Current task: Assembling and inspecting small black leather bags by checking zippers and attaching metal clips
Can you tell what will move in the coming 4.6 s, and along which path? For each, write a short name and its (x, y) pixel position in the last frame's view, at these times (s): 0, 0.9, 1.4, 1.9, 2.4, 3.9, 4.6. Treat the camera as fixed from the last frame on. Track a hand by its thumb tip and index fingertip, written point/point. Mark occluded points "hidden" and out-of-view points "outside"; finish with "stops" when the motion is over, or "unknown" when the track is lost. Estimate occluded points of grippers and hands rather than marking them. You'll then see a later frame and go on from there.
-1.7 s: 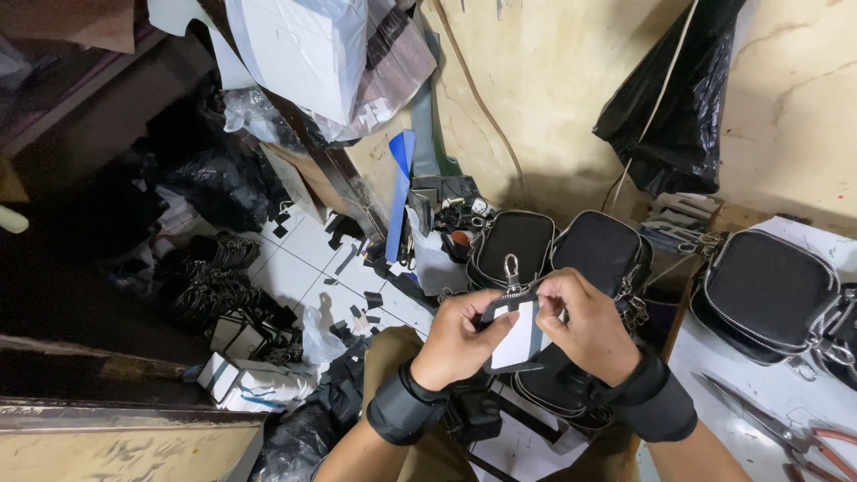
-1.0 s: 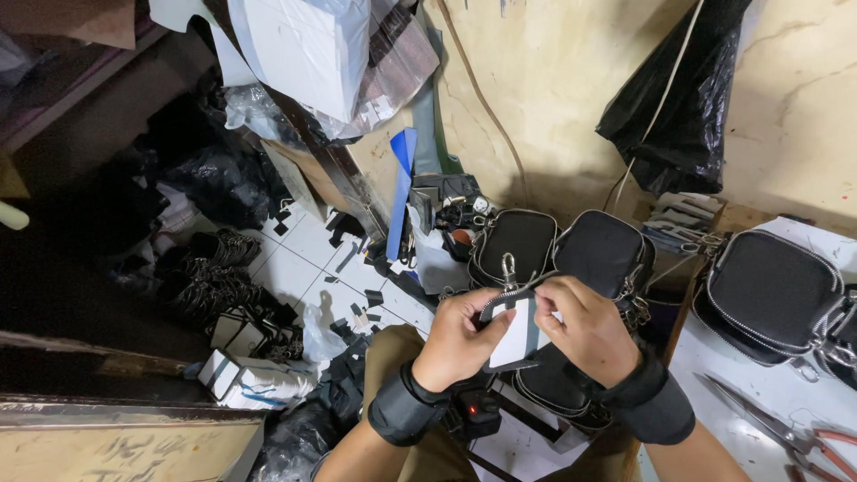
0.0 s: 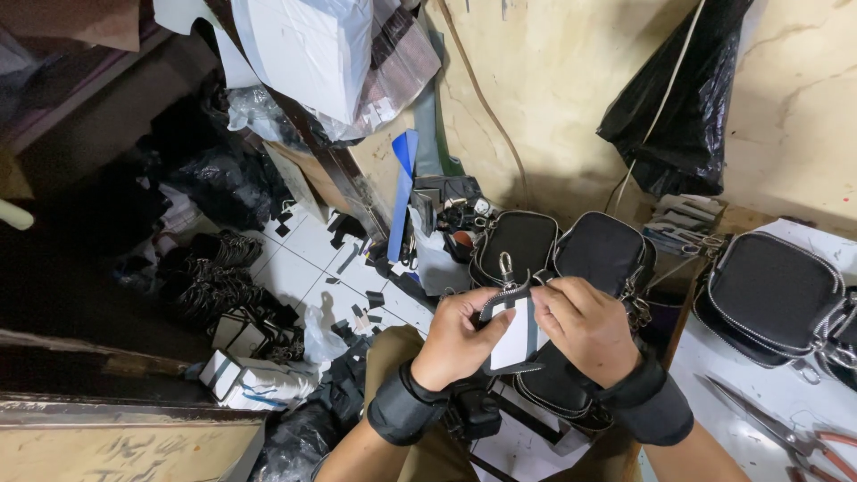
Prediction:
black zippered leather bag panel: (516, 331) (515, 333) (516, 323) (518, 326) (518, 327) (525, 279) (499, 264)
left hand: (511, 314)/(521, 296) (507, 312)/(515, 298) (499, 304)/(505, 291) (506, 305)/(511, 291) (506, 306)/(512, 290) (481, 275)/(474, 256) (451, 274)/(456, 270)
right hand: (541, 294)/(538, 296) (542, 300)/(539, 299) (555, 296)/(554, 297) (530, 303)/(533, 294) (534, 299)/(531, 301) (579, 283)/(585, 264) (546, 305)/(543, 311)

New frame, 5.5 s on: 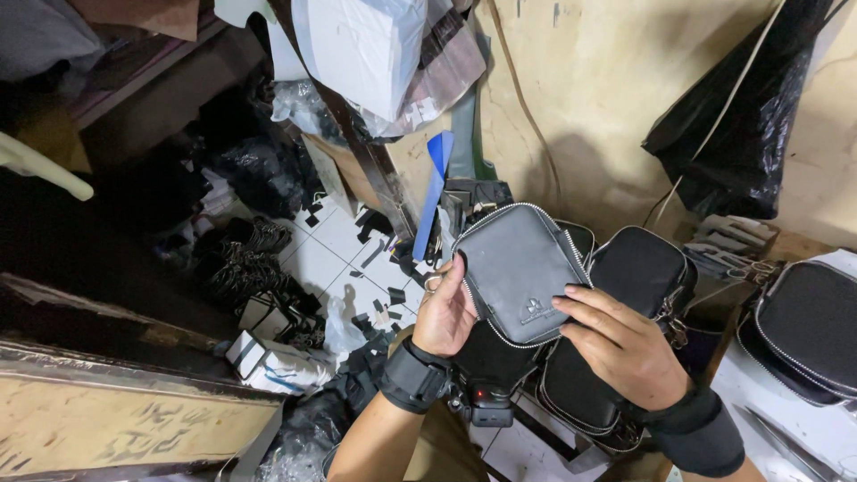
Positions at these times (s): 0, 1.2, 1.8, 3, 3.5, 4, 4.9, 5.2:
black zippered leather bag panel: (520, 273) (532, 269) (551, 275) (453, 244) (437, 245) (456, 243) (481, 268) (485, 271)
red-handled scissors: (801, 461) (801, 461) (801, 461) (801, 461) hidden hidden (553, 326) (560, 331)
left hand: (458, 263)/(460, 262) (518, 316)/(517, 285) (540, 322)/(527, 316) (466, 279)/(452, 276) (457, 274)/(442, 272) (467, 281)/(456, 273) (491, 304)/(467, 312) (494, 304)/(476, 304)
right hand: (563, 331)/(567, 333) (581, 324)/(580, 308) (559, 327)/(553, 317) unknown

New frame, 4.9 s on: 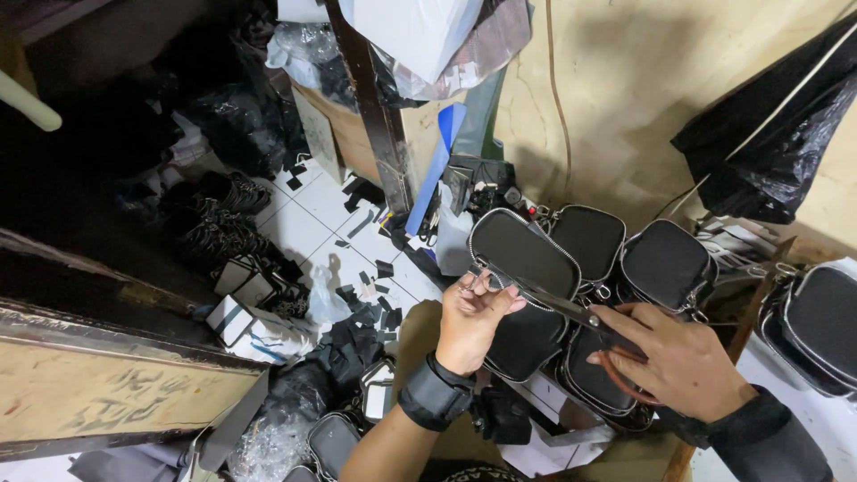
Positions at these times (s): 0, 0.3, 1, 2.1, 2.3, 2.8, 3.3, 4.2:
black zippered leather bag panel: (525, 254) (525, 257) (534, 267) (768, 325) (832, 322) stops
red-handled scissors: (585, 317) (588, 322) (745, 350) (819, 443) stops
black zippered leather bag panel: (600, 368) (600, 368) (600, 368) (600, 368) (600, 368) (600, 368) (602, 356) (655, 297)
left hand: (512, 290)/(488, 297) (514, 291)/(496, 290) (513, 290)/(501, 276) (596, 325)/(603, 288) (544, 304)/(548, 278) (527, 293)/(527, 270) (530, 301)/(529, 282) (579, 312)/(592, 294)
right hand: (598, 358)/(599, 308) (598, 363)/(596, 311) (744, 389)/(768, 350) (801, 341)/(827, 312) outside (597, 325)/(605, 305) (597, 324)/(604, 311) (693, 266)/(682, 267)

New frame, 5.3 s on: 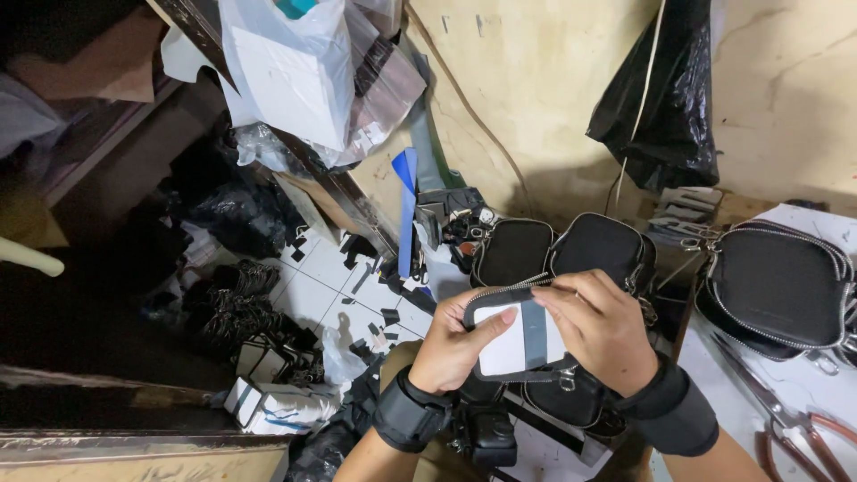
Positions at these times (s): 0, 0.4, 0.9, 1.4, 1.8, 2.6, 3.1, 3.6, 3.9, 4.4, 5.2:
black zippered leather bag panel: (520, 333) (522, 337) (526, 347) (525, 344) (522, 341) (523, 342) (521, 344) stops
left hand: (514, 313)/(517, 299) (507, 310)/(509, 296) (515, 311)/(516, 300) (509, 316)/(509, 299) (508, 304)/(509, 297) (509, 304)/(511, 295) (507, 302)/(508, 295) stops

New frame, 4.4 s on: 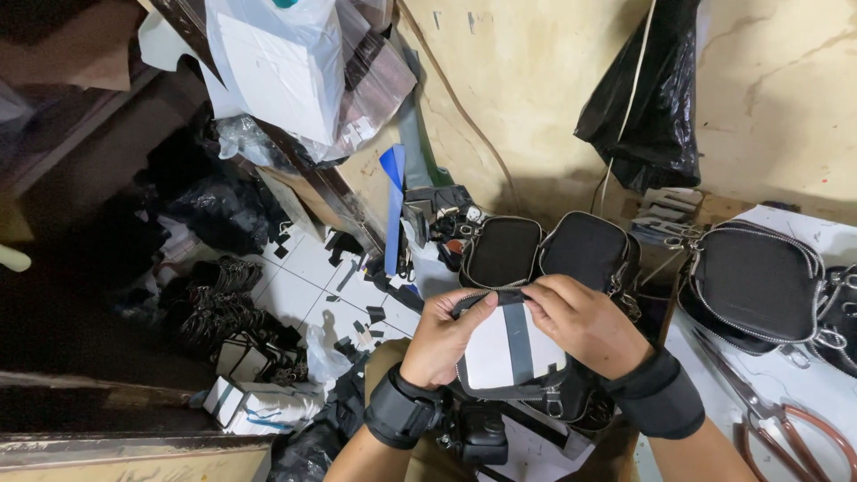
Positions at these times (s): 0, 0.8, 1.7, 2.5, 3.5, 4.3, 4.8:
left hand: (498, 294)/(498, 297) (494, 293)/(495, 300) (493, 293)/(499, 297) (500, 293)/(506, 302) (498, 291)/(500, 311) stops

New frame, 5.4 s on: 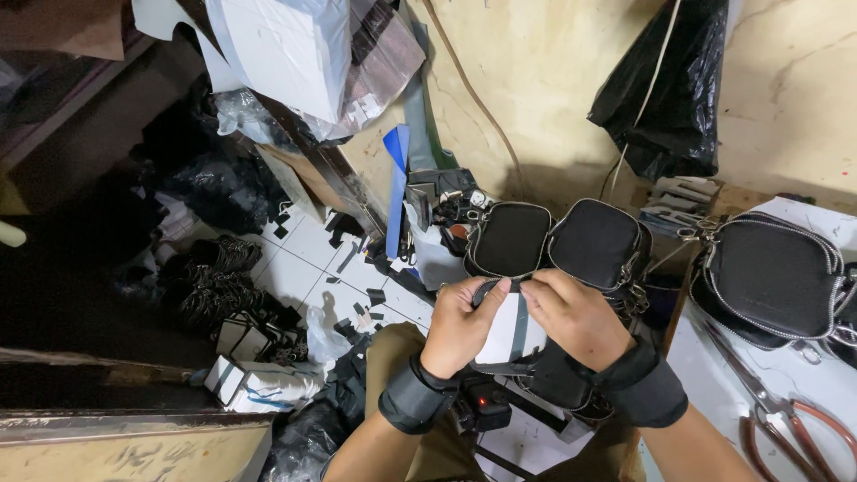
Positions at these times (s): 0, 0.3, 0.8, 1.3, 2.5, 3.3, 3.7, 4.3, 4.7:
black zippered leather bag panel: (513, 327) (511, 327) (510, 291) (523, 261) (521, 252) (563, 253) (530, 277) (536, 318) (528, 312)
left hand: (504, 280)/(506, 299) (505, 278)/(506, 299) (514, 292)/(507, 268) (503, 286)/(504, 278) (515, 299)/(510, 271) (527, 292)/(478, 243) (521, 285)/(514, 271) (533, 299)/(532, 286) (521, 294)/(518, 279)
right hand: (530, 292)/(526, 289) (531, 289)/(530, 285) (544, 284)/(541, 272) (559, 279)/(557, 283) (543, 290)/(533, 274) (584, 269)/(595, 233) (558, 281)/(592, 246) (559, 286)/(554, 282) (574, 291)/(573, 288)

